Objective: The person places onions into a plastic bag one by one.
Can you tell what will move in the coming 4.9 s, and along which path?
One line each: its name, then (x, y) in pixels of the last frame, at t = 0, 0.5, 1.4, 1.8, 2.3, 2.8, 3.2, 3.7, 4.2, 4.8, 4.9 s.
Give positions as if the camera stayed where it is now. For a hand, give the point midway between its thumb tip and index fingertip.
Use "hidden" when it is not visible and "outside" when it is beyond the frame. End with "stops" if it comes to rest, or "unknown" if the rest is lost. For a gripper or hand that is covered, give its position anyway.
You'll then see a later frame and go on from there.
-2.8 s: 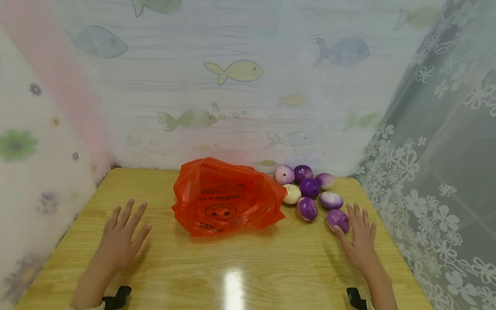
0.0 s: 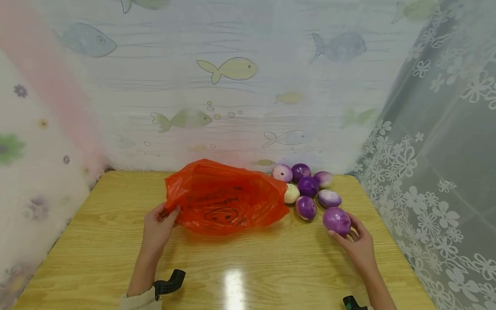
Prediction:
purple onion: (336, 221) (323, 223) (259, 233) (245, 226) (230, 212) (221, 200) (212, 190) (203, 187) (206, 184) (217, 180) (218, 180)
right hand: (336, 221) (322, 224) (258, 232) (244, 225) (229, 211) (220, 199) (209, 188) (200, 187) (204, 185) (212, 180) (213, 180)

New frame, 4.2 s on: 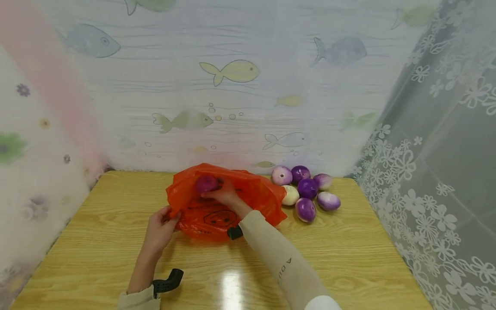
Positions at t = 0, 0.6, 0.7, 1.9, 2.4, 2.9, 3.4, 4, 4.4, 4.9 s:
red plastic bag: (225, 202) (225, 201) (226, 201) (225, 202) (223, 201) (220, 195) stops
purple onion: (206, 185) (217, 181) (218, 181) (206, 186) (207, 179) stops
left hand: (179, 208) (179, 209) (180, 208) (180, 209) (176, 208) (173, 200) (174, 200) (173, 196) (176, 199) (176, 199)
right hand: (204, 186) (213, 181) (213, 181) (208, 178) (209, 187) (239, 184) (287, 193) (298, 199) (302, 202) (302, 203)

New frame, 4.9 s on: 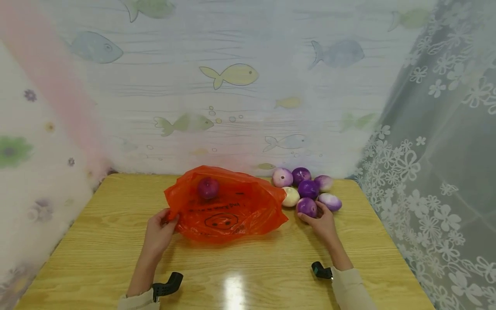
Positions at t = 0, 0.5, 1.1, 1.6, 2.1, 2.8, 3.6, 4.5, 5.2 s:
purple onion with white patch: (307, 208) (308, 208) (309, 205) (303, 208) (282, 220) (245, 222) (219, 188) (240, 177) (233, 181)
right hand: (306, 207) (306, 207) (308, 204) (300, 207) (280, 219) (241, 220) (214, 188) (234, 176) (226, 181)

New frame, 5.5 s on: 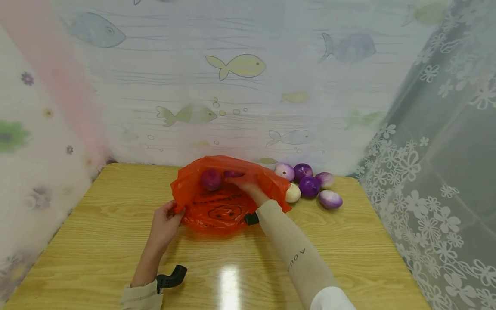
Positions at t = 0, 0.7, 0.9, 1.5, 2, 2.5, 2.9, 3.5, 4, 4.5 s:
right hand: (226, 175) (224, 174) (224, 173) (227, 180) (258, 181) (316, 183) (332, 192) (331, 195) (325, 197) (325, 198)

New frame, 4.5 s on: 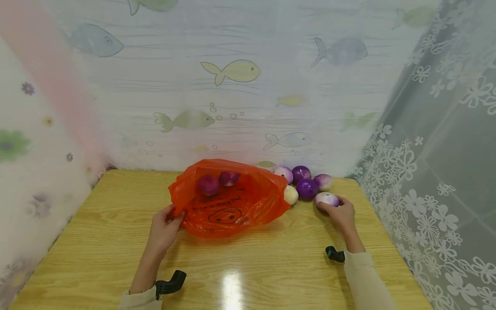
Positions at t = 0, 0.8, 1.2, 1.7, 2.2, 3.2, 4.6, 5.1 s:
white and lilac onion: (327, 201) (325, 203) (320, 203) (292, 217) (248, 214) (211, 183) (194, 177) (201, 204)
right hand: (324, 199) (325, 201) (319, 200) (290, 216) (246, 211) (207, 180) (189, 174) (190, 176)

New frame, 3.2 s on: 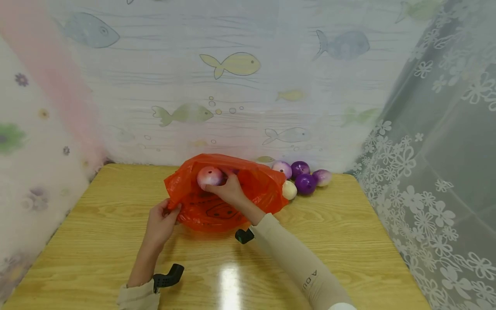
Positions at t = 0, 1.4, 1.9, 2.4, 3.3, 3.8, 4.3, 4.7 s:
white and lilac onion: (210, 178) (193, 172) (200, 199) stops
right hand: (205, 175) (188, 169) (188, 170) (196, 172) (262, 177) (296, 181) (286, 189) (283, 187)

